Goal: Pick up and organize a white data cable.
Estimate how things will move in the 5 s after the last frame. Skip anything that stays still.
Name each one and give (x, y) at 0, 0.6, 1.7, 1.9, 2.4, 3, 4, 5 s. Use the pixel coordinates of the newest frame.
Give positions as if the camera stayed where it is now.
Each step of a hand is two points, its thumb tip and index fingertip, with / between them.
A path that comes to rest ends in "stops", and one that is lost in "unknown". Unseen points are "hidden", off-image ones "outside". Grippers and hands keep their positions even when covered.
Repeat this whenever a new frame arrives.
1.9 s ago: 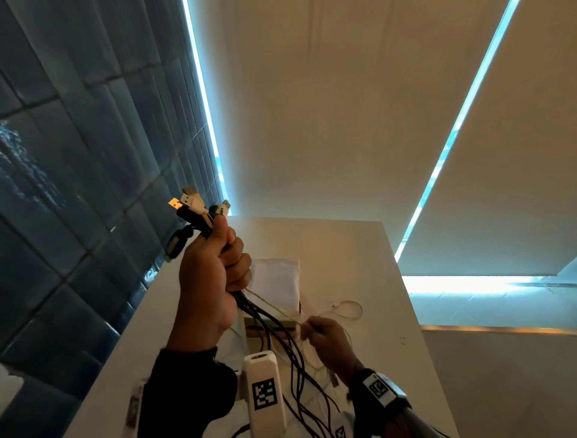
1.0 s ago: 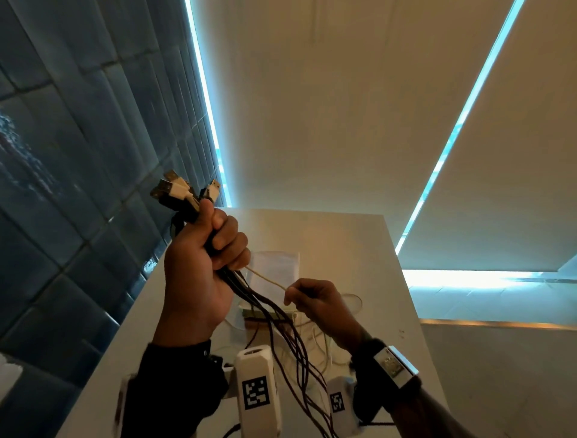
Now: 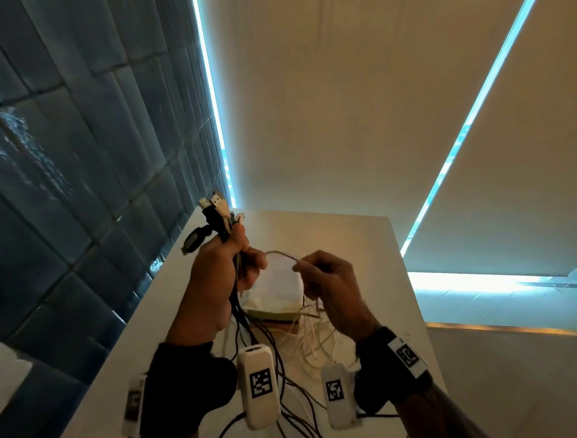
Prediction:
bundle of black and white cables: (235, 284) (231, 273) (236, 284) (229, 275) (224, 275) (232, 277) (219, 274) (243, 277)
cream-white data cable: (280, 254) (272, 280) (266, 244) (267, 252) (257, 275) (267, 251) (252, 268) (267, 258)
left hand: (238, 224)/(246, 247) (225, 209)/(234, 234) (232, 220)/(245, 244) (219, 214)/(232, 236) (213, 213)/(221, 234) (224, 220)/(233, 241) (213, 214)/(221, 237) (234, 214)/(244, 237)
right hand: (300, 265)/(297, 271) (291, 285)/(286, 300) (294, 254)/(288, 260) (283, 279)/(277, 286) (294, 307)/(287, 317) (308, 251)/(304, 257) (289, 305)/(282, 316) (282, 272)/(277, 289)

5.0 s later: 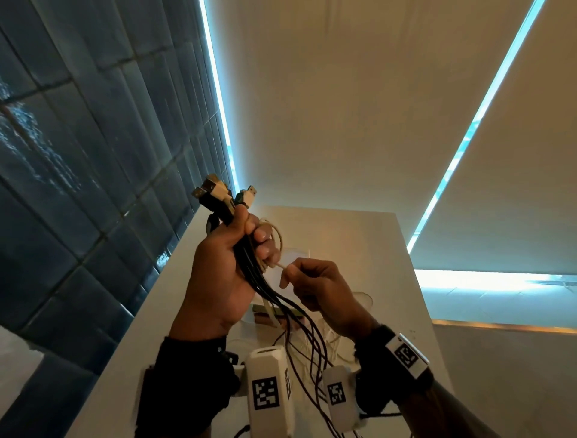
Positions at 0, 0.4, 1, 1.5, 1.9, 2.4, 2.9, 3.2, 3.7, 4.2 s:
bundle of black and white cables: (250, 271) (233, 279) (243, 278) (234, 262) (231, 270) (234, 275) (232, 268) (224, 270) (221, 274) (234, 273)
cream-white data cable: (273, 253) (264, 262) (263, 239) (258, 242) (262, 252) (264, 247) (255, 243) (253, 249) (254, 252) (257, 244)
left hand: (241, 208)/(251, 231) (226, 213)/(235, 240) (237, 220)/(246, 241) (220, 204)/(228, 224) (224, 209)/(231, 234) (234, 213)/(239, 236) (223, 211)/(233, 234) (218, 209)/(224, 233) (221, 209)/(225, 237) (233, 212)/(241, 235)
right hand: (289, 266)/(283, 284) (301, 297)/(297, 309) (297, 237)/(291, 241) (281, 282)/(281, 291) (295, 293)/(294, 307) (304, 238)/(297, 246) (268, 265)/(269, 278) (279, 282)/(279, 297) (310, 302)/(309, 312) (287, 230)/(283, 240)

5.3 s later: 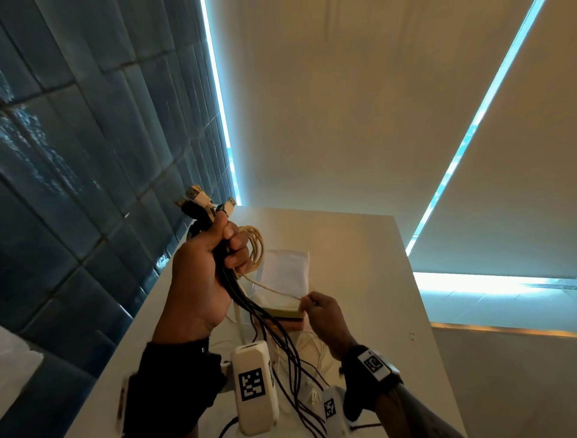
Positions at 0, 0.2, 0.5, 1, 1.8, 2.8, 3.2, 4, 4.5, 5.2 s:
bundle of black and white cables: (225, 275) (232, 277) (242, 278) (239, 254) (233, 263) hidden hidden (227, 271) (234, 269) (246, 266)
cream-white data cable: (255, 255) (258, 255) (257, 252) (265, 237) (261, 242) hidden hidden (255, 251) (268, 264) (288, 284)
left hand: (221, 213)/(228, 236) (227, 216)/(235, 238) (233, 217)/(247, 237) (228, 206)/(237, 224) (228, 204)/(233, 228) unknown
right hand: (305, 301)/(299, 313) (303, 259)/(298, 266) (277, 241)/(272, 248) (280, 263)/(277, 280) (328, 308)/(329, 324) unknown

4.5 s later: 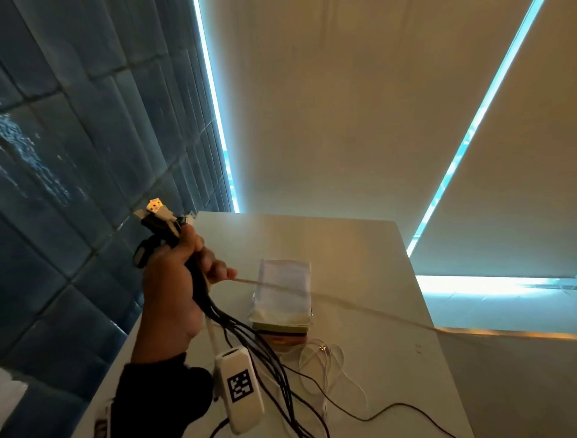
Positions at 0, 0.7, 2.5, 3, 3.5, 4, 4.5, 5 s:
bundle of black and white cables: (234, 295) (247, 294) (220, 285) (213, 293) (206, 301) (200, 309) (201, 307) (211, 304)
cream-white data cable: (271, 288) (294, 313) (269, 320) (267, 327) (264, 333) (261, 339) (260, 338) (268, 335)
thin white data cable: (326, 366) (326, 366) (326, 366) (326, 366) (326, 366) (317, 332) (310, 322) (309, 320)

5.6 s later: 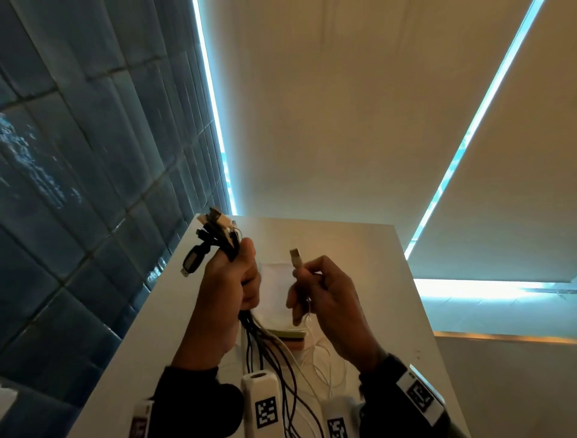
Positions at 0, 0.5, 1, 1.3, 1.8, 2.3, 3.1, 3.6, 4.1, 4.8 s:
bundle of black and white cables: (244, 312) (267, 308) (247, 290) (234, 284) (224, 285) (255, 272) (190, 334) (182, 340) (255, 331) (254, 293)
cream-white data cable: (281, 346) hidden hidden hidden hidden hidden (259, 373) (250, 372) hidden hidden
thin white data cable: (308, 312) (312, 351) (299, 307) (302, 321) (332, 363) (281, 292) hidden hidden hidden hidden
thin white data cable: (303, 425) (303, 425) (303, 425) (303, 425) (303, 425) (303, 425) (303, 425) (322, 385) (304, 345) (287, 279)
left hand: (250, 241)/(246, 268) (277, 242)/(286, 261) (240, 212)/(249, 241) (228, 203)/(240, 231) (203, 193)/(218, 224) (251, 194)/(255, 229) (179, 238)/(179, 268) (179, 245)/(179, 276) (279, 256)/(273, 282) (252, 211)/(271, 239)
right hand: (303, 270)/(296, 275) (285, 267)/(282, 279) (299, 296)/(297, 316) (305, 316)/(303, 334) (335, 343)/(334, 362) (264, 296)/(256, 297) (292, 419)/(302, 421) (290, 399)/(294, 406) (295, 286)/(289, 279) (287, 275)/(281, 292)

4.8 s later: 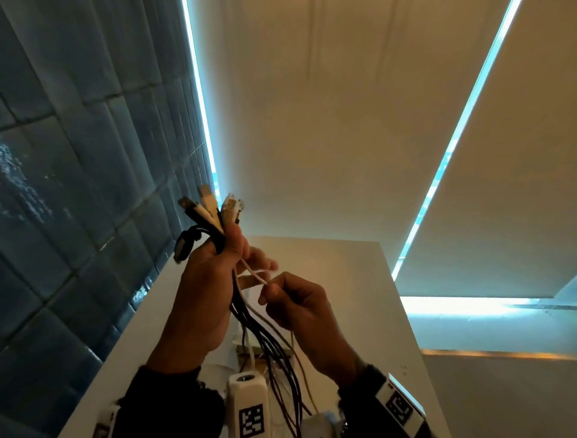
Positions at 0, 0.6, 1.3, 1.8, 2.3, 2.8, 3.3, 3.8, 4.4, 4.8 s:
bundle of black and white cables: (237, 303) (208, 300) (221, 289) (204, 302) (202, 310) (217, 309) (217, 302) (198, 312) (214, 322) (219, 306)
thin white data cable: (261, 282) (258, 312) (248, 275) (251, 310) (263, 300) (268, 266) (250, 299) (251, 319) (249, 257) (257, 307)
left hand: (236, 225)/(254, 251) (204, 206)/(213, 246) (208, 218)/(244, 236) (196, 219)/(208, 253) (200, 225)/(210, 257) (207, 228)/(225, 255) (206, 225)/(222, 253) (186, 222)/(197, 257) (211, 242)/(228, 263) (202, 223)/(217, 253)
right hand: (271, 286)/(265, 303) (286, 327)/(281, 340) (270, 294)/(265, 301) (275, 320)/(270, 333) (294, 295)/(289, 301) (283, 268)/(276, 276) (264, 301)/(257, 313) (278, 324)/(273, 338) (280, 267)/(273, 273) (271, 307)/(264, 320)

